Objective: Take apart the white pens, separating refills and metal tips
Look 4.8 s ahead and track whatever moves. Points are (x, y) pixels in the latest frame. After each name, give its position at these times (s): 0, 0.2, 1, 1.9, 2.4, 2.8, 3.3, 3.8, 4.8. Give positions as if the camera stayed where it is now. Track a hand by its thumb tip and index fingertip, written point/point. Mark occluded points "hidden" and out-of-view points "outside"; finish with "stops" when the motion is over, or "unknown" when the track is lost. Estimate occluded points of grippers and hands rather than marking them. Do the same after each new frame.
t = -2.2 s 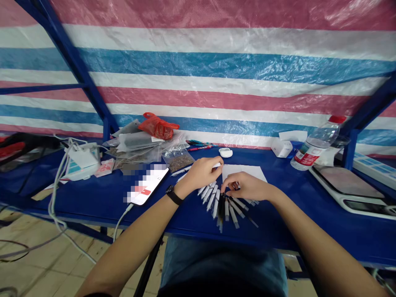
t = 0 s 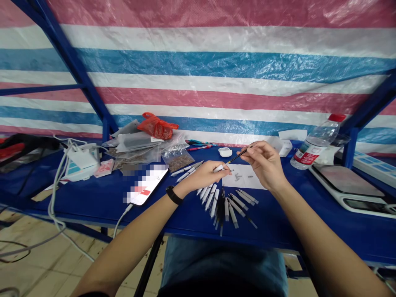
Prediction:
white pen barrel: (218, 169) (218, 168) (213, 161) stops
black ink refill: (234, 158) (234, 158) (219, 152) stops
left hand: (229, 172)/(229, 177) (230, 173)/(230, 178) (228, 165)/(223, 171) stops
right hand: (248, 149)/(251, 150) (246, 151)/(249, 151) (226, 165)/(226, 164) (227, 163)/(230, 167) (226, 162)/(231, 171) (225, 163)/(231, 172) (224, 166)/(229, 171) (225, 163)/(232, 174) (224, 165)/(226, 168)

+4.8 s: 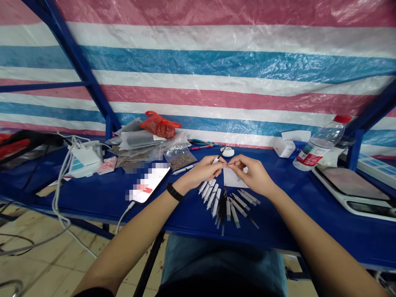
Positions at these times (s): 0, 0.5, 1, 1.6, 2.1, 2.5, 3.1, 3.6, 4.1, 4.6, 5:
black ink refill: (222, 153) (222, 154) (222, 153) (222, 153) (222, 153) (223, 154) (226, 154) (229, 158) stops
left hand: (226, 167)/(224, 169) (226, 167)/(225, 170) (226, 166)/(224, 168) (225, 166)/(222, 168) (226, 166)/(223, 169) (226, 166)/(223, 169) (229, 160)/(223, 167) (229, 159)/(220, 175) stops
right hand: (227, 164)/(229, 167) (228, 163)/(236, 173) (228, 164)/(231, 171) (227, 165)/(231, 171) (227, 164)/(231, 176) (226, 164)/(231, 178) (232, 159)/(234, 165) (235, 157)/(235, 158) (237, 161)/(238, 164) (235, 159)/(238, 163) (234, 159)/(234, 157)

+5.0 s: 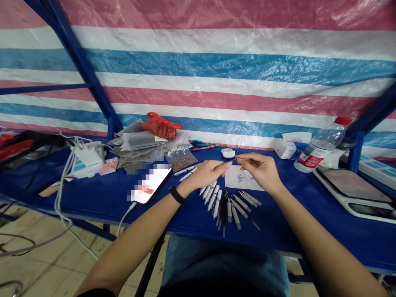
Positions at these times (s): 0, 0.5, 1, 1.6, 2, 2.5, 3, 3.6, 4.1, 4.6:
left hand: (232, 163)/(221, 177) (228, 160)/(223, 171) (232, 164)/(221, 174) (233, 166)/(231, 173) (233, 165)/(233, 172) (233, 164)/(232, 173) (231, 166)/(229, 174) (232, 168)/(224, 177) (234, 165)/(231, 175) (233, 165)/(229, 176)
right hand: (235, 160)/(235, 159) (233, 167)/(229, 167) (230, 165)/(229, 167) (240, 156)/(239, 151) (241, 156)/(240, 153) (241, 156)/(240, 153) (236, 160)/(239, 159) (232, 166)/(235, 162) (239, 156)/(237, 158) (235, 158)/(234, 161)

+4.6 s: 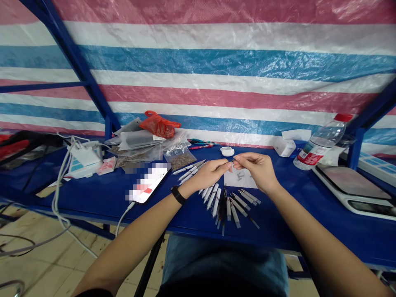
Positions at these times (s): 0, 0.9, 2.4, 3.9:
white pen barrel: (220, 167) (221, 168) (217, 154) (222, 166)
black ink refill: (233, 161) (233, 160) (224, 147) (233, 160)
gray pen front section with metal tip: (252, 196) (252, 196) (250, 195) (245, 152)
left hand: (232, 163)/(228, 174) (233, 163)/(228, 173) (224, 150)/(220, 165) (231, 162)/(226, 175)
right hand: (234, 157)/(233, 159) (234, 155)/(236, 159) (244, 192)/(246, 193) (250, 147)/(257, 148)

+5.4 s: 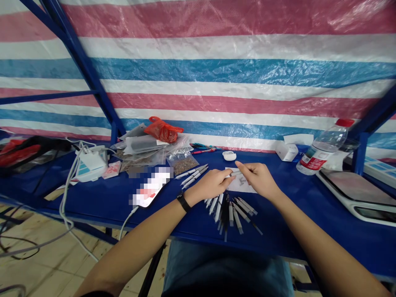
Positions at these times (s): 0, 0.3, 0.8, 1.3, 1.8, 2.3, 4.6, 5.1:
white pen barrel: (229, 172) (229, 170) (230, 170) (230, 171) (231, 171) (230, 169) (201, 160) (198, 161)
gray pen front section with metal tip: (240, 167) (238, 166) (240, 167) (239, 168) (240, 169) (239, 168) (206, 156) (201, 158)
left hand: (233, 178)/(227, 184) (232, 173)/(224, 178) (233, 174)/(225, 180) (231, 175)/(223, 181) (229, 175)/(225, 181) (223, 173)/(223, 175) (200, 161)/(196, 165) (196, 168)/(193, 167)
right hand: (235, 161)/(251, 180) (233, 165)/(237, 169) (234, 164)/(242, 172) (232, 164)/(243, 175) (230, 165)/(244, 178) (229, 164)/(240, 175) unknown

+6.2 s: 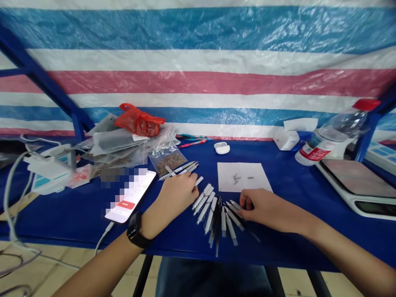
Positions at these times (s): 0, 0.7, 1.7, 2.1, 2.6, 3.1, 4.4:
white pen barrel: (197, 182) (193, 192) stops
black ink refill: (217, 216) (217, 216) (217, 216) (217, 216) (217, 213) (232, 169) (218, 148)
white pen barrel: (202, 196) (202, 196) (202, 196) (202, 196) (202, 196) (204, 185) (214, 163)
left hand: (191, 185)/(192, 186) (186, 191)/(182, 194) (165, 196)/(178, 199) (181, 191)/(184, 189) (189, 187)/(189, 189) (194, 190)/(196, 191) (216, 171)/(213, 172)
right hand: (239, 212)/(243, 212) (245, 188)/(244, 182) (225, 194)/(220, 197) (225, 193)/(216, 193) (221, 191)/(218, 195) (248, 159)/(249, 161) (250, 173)/(254, 175)

